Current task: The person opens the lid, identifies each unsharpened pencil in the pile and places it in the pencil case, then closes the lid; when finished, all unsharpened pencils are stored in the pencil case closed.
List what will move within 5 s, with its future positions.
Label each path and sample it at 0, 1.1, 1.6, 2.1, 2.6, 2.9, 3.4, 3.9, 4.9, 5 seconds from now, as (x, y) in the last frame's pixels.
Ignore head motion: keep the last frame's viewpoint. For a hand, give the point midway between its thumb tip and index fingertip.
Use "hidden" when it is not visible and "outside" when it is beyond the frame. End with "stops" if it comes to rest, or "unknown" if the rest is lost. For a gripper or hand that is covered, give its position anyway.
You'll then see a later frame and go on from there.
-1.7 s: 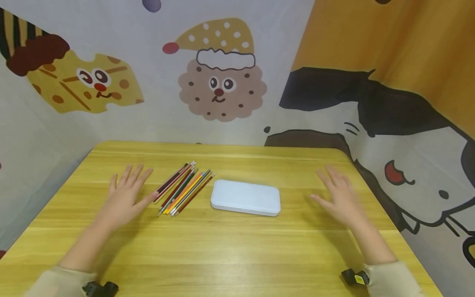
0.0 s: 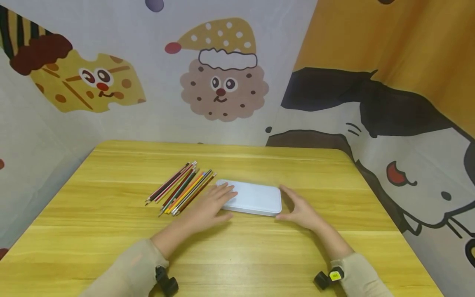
light blue pencil case: (247, 198) (248, 197) (248, 197) (249, 196) (250, 196) (250, 196) (250, 194) (249, 189) (249, 185) (249, 185)
left hand: (236, 204) (253, 204) (255, 204) (259, 204) (257, 201) (254, 194) (250, 180) (249, 168) (245, 154) (243, 152)

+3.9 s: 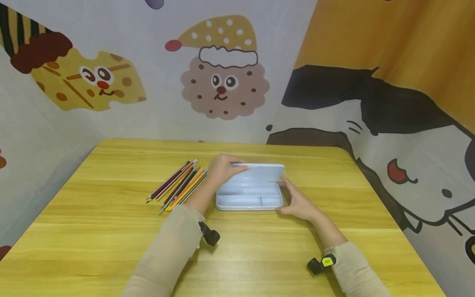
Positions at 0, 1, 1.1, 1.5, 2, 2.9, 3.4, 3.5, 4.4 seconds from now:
left hand: (250, 166) (246, 152) (244, 150) (234, 154) (203, 166) (162, 190) (161, 195) (162, 195) (161, 191)

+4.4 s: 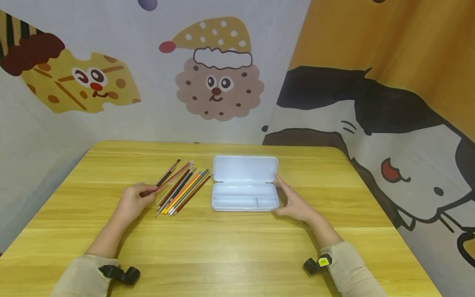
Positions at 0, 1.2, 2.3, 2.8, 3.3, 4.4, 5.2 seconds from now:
red pencil with white eraser: (171, 179) (190, 174) (235, 182) (243, 186) (245, 188) stops
left hand: (156, 193) (171, 186) (212, 185) (222, 186) (226, 187) (218, 189) (175, 188)

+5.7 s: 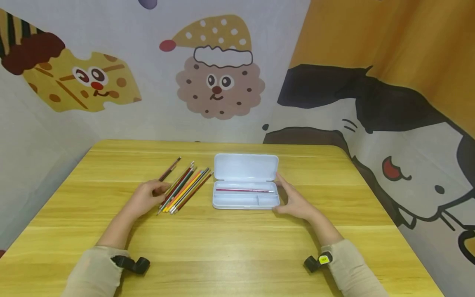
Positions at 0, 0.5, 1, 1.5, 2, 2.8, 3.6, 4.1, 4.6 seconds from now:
tan pencil with white eraser: (178, 181) (178, 180) (178, 179) (180, 170) (192, 170) (229, 179) (247, 182) (247, 186) (245, 187)
left hand: (168, 192) (170, 190) (168, 189) (167, 183) (178, 179) (211, 184) (230, 183) (234, 186) (234, 186)

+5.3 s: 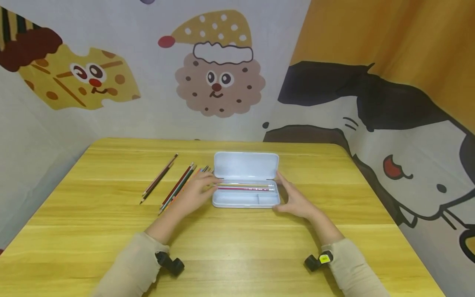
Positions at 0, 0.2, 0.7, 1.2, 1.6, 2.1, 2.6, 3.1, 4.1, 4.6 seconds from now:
orange pencil: (183, 189) (183, 189) (183, 189) (183, 189) (183, 189) (184, 188) (184, 187) (185, 189) (185, 180) (209, 182)
left hand: (220, 186) (209, 186) (183, 187) (179, 194) (178, 195) (181, 196) (180, 196) (181, 198) (175, 188) (195, 187)

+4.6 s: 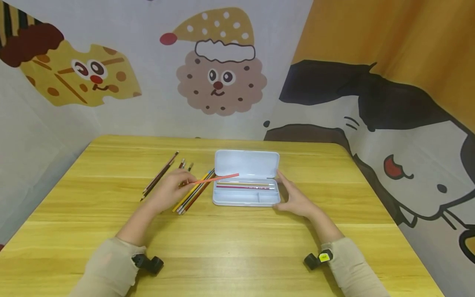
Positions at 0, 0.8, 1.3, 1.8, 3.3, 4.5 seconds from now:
orange pencil: (210, 180) (238, 180) (244, 181) (246, 183) stops
left hand: (196, 185) (223, 181) (234, 182) (238, 183) (197, 191) (186, 195)

